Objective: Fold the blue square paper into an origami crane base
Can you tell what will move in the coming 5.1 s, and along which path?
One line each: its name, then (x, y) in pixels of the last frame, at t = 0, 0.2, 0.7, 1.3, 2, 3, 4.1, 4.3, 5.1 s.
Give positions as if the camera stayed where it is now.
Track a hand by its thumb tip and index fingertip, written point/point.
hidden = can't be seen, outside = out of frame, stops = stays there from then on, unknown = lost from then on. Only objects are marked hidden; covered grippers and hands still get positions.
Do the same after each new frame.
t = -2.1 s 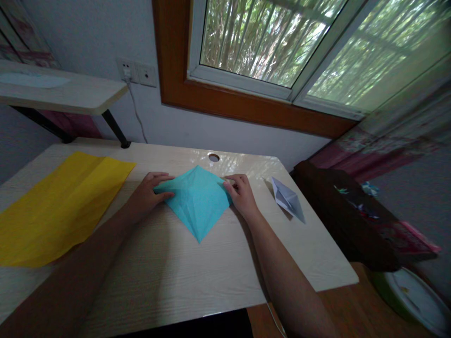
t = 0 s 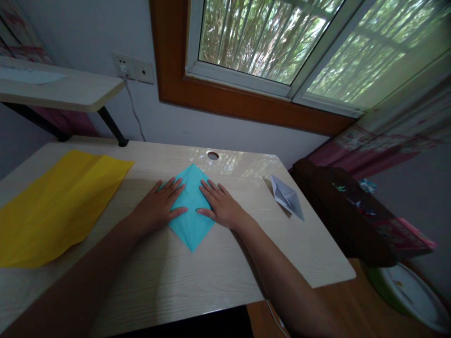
blue square paper: (192, 201) (192, 202) (193, 203) (191, 200) (191, 199) (195, 186) (198, 181) (199, 180) (197, 185)
left hand: (185, 210)/(186, 187) (185, 212)/(186, 187) (181, 208)/(183, 193) (174, 203)/(175, 186) (174, 199)/(176, 195) (167, 185)/(171, 178) (145, 169)/(144, 170) (143, 168)/(143, 168) (143, 166)/(145, 164)
right hand: (199, 214)/(199, 188) (199, 218)/(199, 186) (205, 207)/(202, 195) (210, 205)/(206, 190) (208, 205)/(204, 197) (224, 184)/(221, 180) (249, 173)/(248, 174) stops

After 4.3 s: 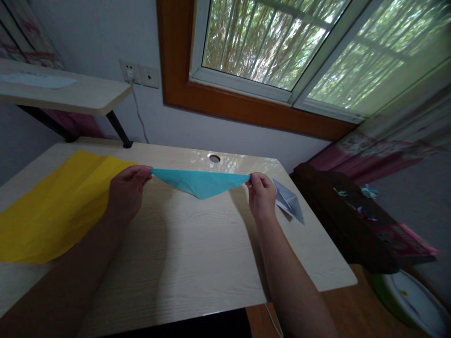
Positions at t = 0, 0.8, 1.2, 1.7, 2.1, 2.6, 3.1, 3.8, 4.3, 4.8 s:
blue square paper: (202, 182) (200, 187) (200, 187) (199, 184) (197, 182) (197, 185) (197, 191) (194, 209) (196, 188) (196, 197)
left hand: (148, 169)/(148, 169) (148, 167)/(150, 166) (152, 170)/(151, 169) (149, 169)/(147, 170) (148, 169)/(146, 171) (145, 168)/(146, 170) (136, 165)/(148, 174) (178, 194)/(175, 172) (170, 185)/(167, 172) (168, 190)/(165, 170)
right hand: (253, 176)/(251, 176) (250, 174)/(249, 178) (252, 174)/(250, 176) (252, 175)/(252, 174) (247, 178)/(248, 177) (250, 175)/(246, 174) (234, 181)/(241, 167) (227, 185)/(235, 168) (224, 189)/(231, 170) (226, 189)/(230, 171)

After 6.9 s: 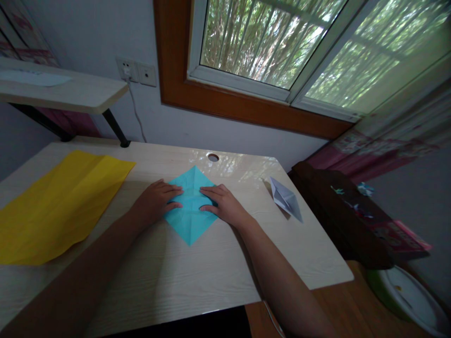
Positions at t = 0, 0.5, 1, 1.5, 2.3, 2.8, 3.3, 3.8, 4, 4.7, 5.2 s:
blue square paper: (192, 201) (191, 202) (192, 202) (192, 201) (192, 200) (190, 203) (189, 210) (188, 204) (189, 202) stops
right hand: (201, 211)/(199, 191) (202, 207)/(198, 195) (205, 203)/(201, 198) (210, 201)/(207, 199) (218, 205)/(215, 191) (218, 194)/(219, 182) (211, 203)/(212, 178) (207, 203)/(204, 186) (202, 216)/(201, 188) (201, 214)/(198, 192) (204, 204)/(201, 198)

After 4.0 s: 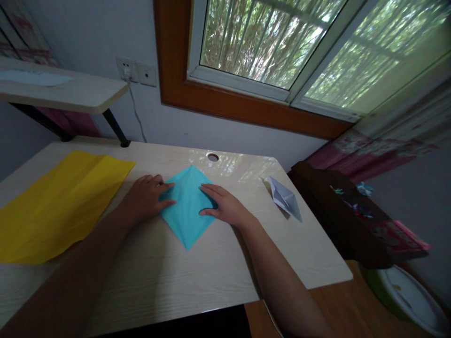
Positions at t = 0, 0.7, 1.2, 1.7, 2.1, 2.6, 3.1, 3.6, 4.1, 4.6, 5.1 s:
blue square paper: (189, 202) (192, 203) (192, 203) (191, 202) (192, 200) (192, 183) (199, 184) (200, 199) (198, 191) (199, 185) (197, 182)
left hand: (175, 201)/(174, 186) (180, 211)/(184, 191) (179, 206)/(183, 193) (176, 200)/(178, 199) (177, 196)/(179, 196) (168, 182)/(170, 183) (174, 182)/(178, 184) (180, 190)/(181, 175) (173, 190)/(168, 164) (169, 183)/(166, 170) (165, 180)/(160, 161)
right hand: (202, 216)/(200, 187) (201, 213)/(198, 192) (204, 204)/(200, 197) (206, 200)/(203, 201) (208, 197)/(204, 197) (215, 186)/(229, 166) (214, 193)/(221, 168) (218, 195)/(215, 174) (224, 184)/(227, 168) (232, 180)/(234, 167) (242, 175)/(247, 167)

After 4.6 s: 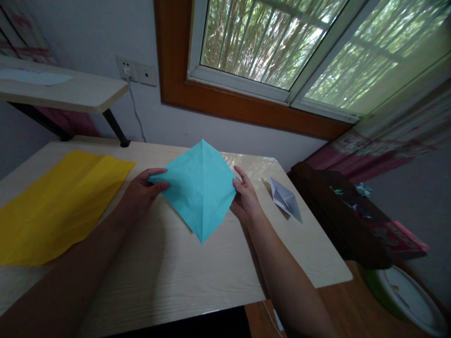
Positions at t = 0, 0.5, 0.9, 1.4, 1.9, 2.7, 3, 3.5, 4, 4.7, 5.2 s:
blue square paper: (199, 186) (197, 182) (197, 182) (195, 192) (195, 202) (196, 203) (197, 203) (196, 203) (196, 204) (193, 194) (194, 187)
left hand: (170, 184)/(167, 171) (166, 180)/(161, 162) (171, 184)/(170, 174) (169, 182)/(170, 180) (177, 191)/(176, 190) (184, 207)/(188, 193) (186, 206)/(191, 190) (186, 204)/(191, 194) (186, 202)/(190, 198) (178, 191)/(179, 191) (179, 189)/(178, 192)
right hand: (233, 180)/(235, 168) (243, 176)/(248, 168) (237, 177)/(238, 171) (221, 189)/(223, 179) (206, 212)/(205, 185) (204, 214)/(201, 190) (203, 213)/(201, 191) (205, 210)/(202, 191) (206, 208)/(201, 195) (212, 193)/(211, 182) (208, 200)/(216, 173)

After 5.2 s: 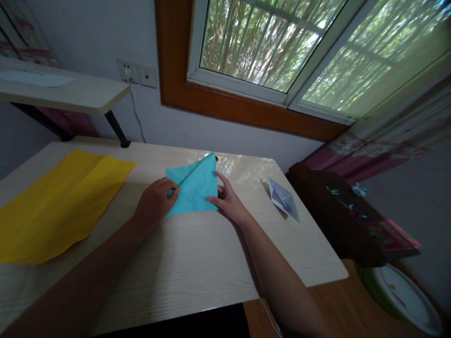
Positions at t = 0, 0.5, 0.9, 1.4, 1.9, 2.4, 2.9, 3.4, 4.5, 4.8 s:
blue square paper: (194, 187) (195, 194) (198, 196) (201, 193) (205, 188) (203, 192) (199, 193) (195, 195) (193, 203) (193, 204)
left hand: (179, 189)/(178, 192) (168, 178)/(166, 171) (178, 187)/(172, 172) (172, 189)/(170, 168) (171, 181)/(168, 170) (175, 192)/(175, 172) (173, 186)/(171, 174) (172, 185)/(170, 182) (186, 212)/(190, 190) (185, 212)/(188, 192)
right hand: (208, 199)/(215, 173) (222, 192)/(221, 173) (226, 193)/(225, 174) (229, 186)/(229, 173) (232, 186)/(233, 172) (232, 186)/(232, 172) (230, 184)/(230, 175) (221, 189)/(220, 181) (203, 214)/(199, 188) (202, 214)/(199, 191)

